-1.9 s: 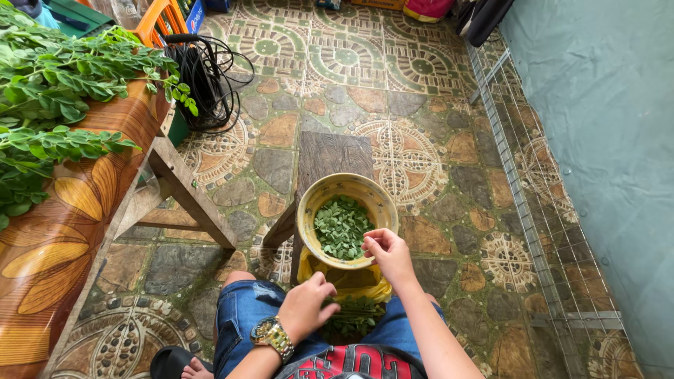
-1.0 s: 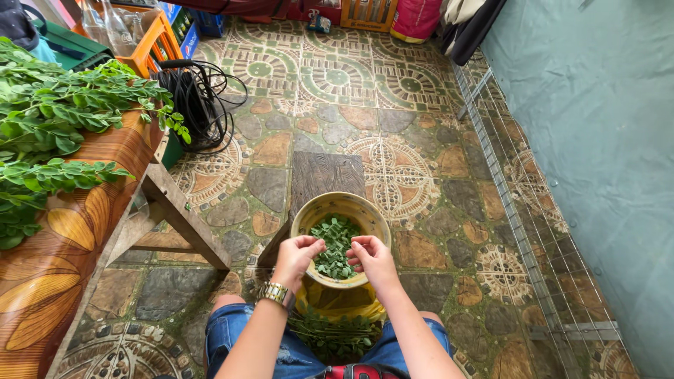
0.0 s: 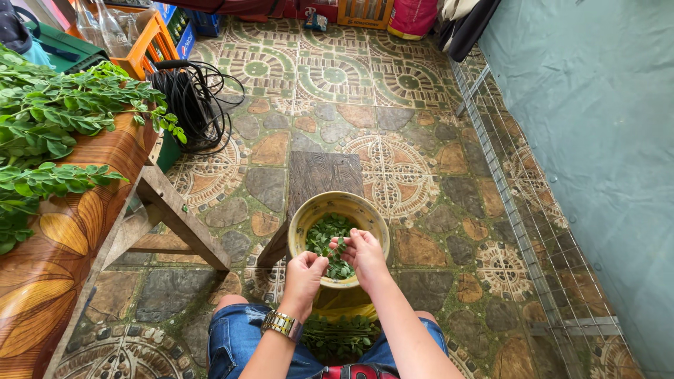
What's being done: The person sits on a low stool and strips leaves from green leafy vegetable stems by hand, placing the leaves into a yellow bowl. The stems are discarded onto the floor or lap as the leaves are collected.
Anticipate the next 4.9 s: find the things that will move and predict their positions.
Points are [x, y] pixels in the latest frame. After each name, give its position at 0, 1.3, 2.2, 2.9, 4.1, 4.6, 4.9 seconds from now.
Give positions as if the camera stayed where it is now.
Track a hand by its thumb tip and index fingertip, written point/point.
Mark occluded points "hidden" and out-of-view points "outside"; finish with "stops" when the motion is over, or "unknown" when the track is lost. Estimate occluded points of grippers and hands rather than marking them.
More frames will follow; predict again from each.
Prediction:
small leafy sprig: [334, 253] [333, 253] [339, 241] [340, 242] [336, 245] [335, 247] [327, 269]
left hand: [326, 258]/[325, 263] [323, 253]/[321, 256] [338, 243]/[333, 246] [342, 247]/[336, 245] [332, 246]/[329, 247] [331, 247]/[329, 248] [335, 273]/[330, 274]
right hand: [354, 229]/[350, 232] [350, 232]/[354, 229] [346, 235]/[350, 228] [346, 234]/[350, 227] [346, 236]/[344, 230] [343, 239]/[340, 246] [349, 252]/[350, 241]

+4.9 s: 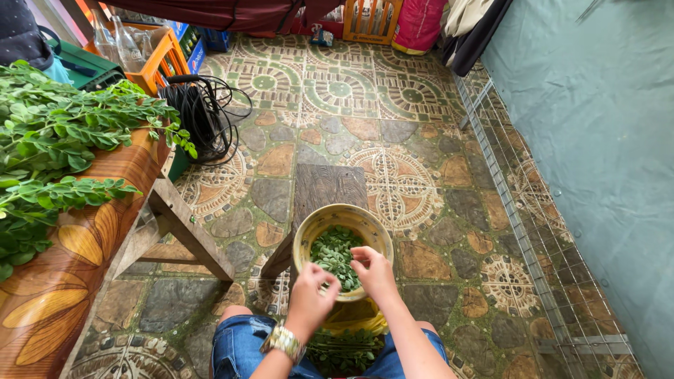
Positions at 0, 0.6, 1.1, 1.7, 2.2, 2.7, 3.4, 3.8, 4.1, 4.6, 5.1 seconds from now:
left hand: [339, 284]/[334, 285] [337, 331]/[339, 329] [333, 276]/[332, 266] [342, 257]/[342, 257] [336, 256]/[339, 256] [336, 261]/[338, 262] [338, 262]/[340, 264] [339, 262]/[341, 264] [338, 262]/[341, 264] [335, 259]/[338, 260] [333, 254]/[335, 254]
right hand: [354, 263]/[354, 252] [348, 266]/[351, 257] [350, 259]/[350, 253] [363, 245]/[363, 239] [355, 250]/[354, 258] [360, 248]/[355, 255] [359, 250]/[354, 259] [349, 251]/[347, 258] [347, 251]/[346, 259] [354, 246]/[344, 256] [352, 250]/[350, 254]

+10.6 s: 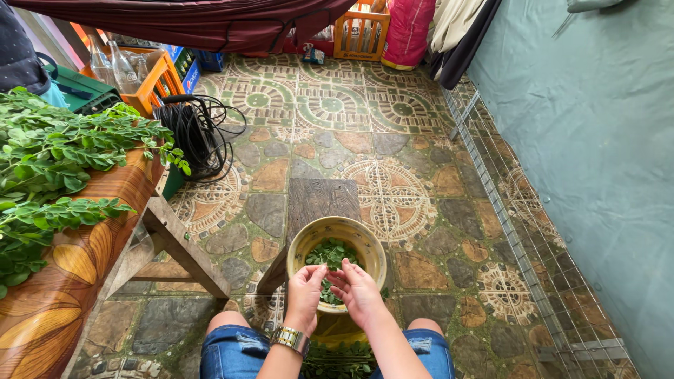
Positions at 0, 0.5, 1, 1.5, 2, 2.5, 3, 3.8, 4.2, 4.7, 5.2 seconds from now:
left hand: [322, 267]/[325, 269] [324, 265]/[325, 268] [326, 266]/[328, 269] [326, 267]/[329, 269] [324, 266]/[326, 267] [320, 265]/[324, 265] [322, 264]/[325, 264] [339, 269]/[341, 268] [335, 271]/[337, 268] stops

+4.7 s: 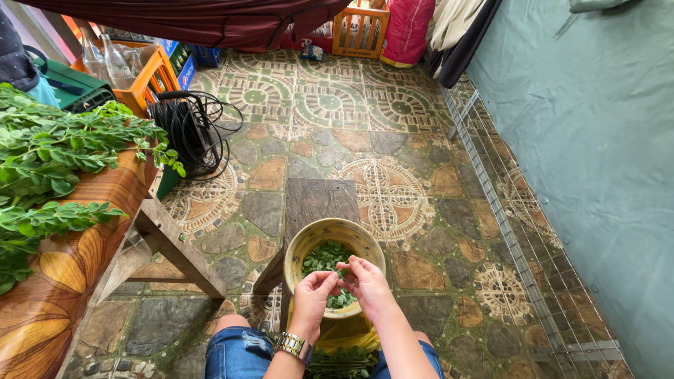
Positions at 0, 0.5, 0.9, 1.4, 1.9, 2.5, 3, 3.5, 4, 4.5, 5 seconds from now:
left hand: [335, 276]/[337, 276] [332, 275]/[335, 274] [329, 274]/[332, 274] [327, 273]/[328, 273] [325, 273]/[328, 272] [327, 270]/[329, 270] [331, 276]/[332, 275] [345, 351]/[340, 343] [331, 314]/[327, 306] [327, 298]/[321, 284] [327, 298]/[322, 284]
right hand: [355, 258]/[349, 260] [355, 259]/[349, 264] [344, 265]/[339, 268] [342, 267]/[339, 270] [340, 265]/[338, 266] [336, 267]/[333, 270] [346, 275]/[343, 268] [361, 276]/[357, 275] [352, 286]/[354, 279] [340, 285]/[331, 260] [361, 257]/[354, 245]

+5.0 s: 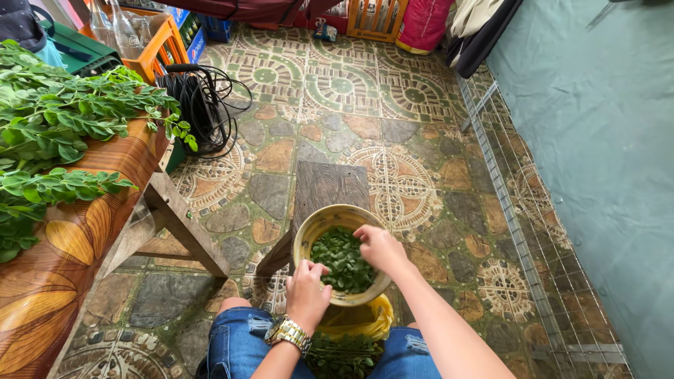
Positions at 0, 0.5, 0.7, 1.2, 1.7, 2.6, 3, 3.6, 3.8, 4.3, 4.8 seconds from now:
left hand: [329, 288]/[325, 273] [332, 289]/[329, 275] [335, 285]/[332, 269] [334, 279]/[332, 266] [342, 266]/[332, 251] [344, 267]/[341, 260] [339, 263]/[337, 263] [340, 263]/[343, 265] [343, 265]/[342, 264] [341, 273]/[341, 277] [337, 336]/[340, 336]
right hand: [366, 248]/[359, 236] [348, 236]/[348, 232] [350, 230]/[344, 228] [351, 232]/[344, 228] [350, 254]/[351, 248] [362, 264]/[363, 260] [360, 267]/[359, 263] [347, 258]/[344, 262] [349, 259]/[345, 263] [353, 259]/[348, 264] [357, 263]/[357, 259]

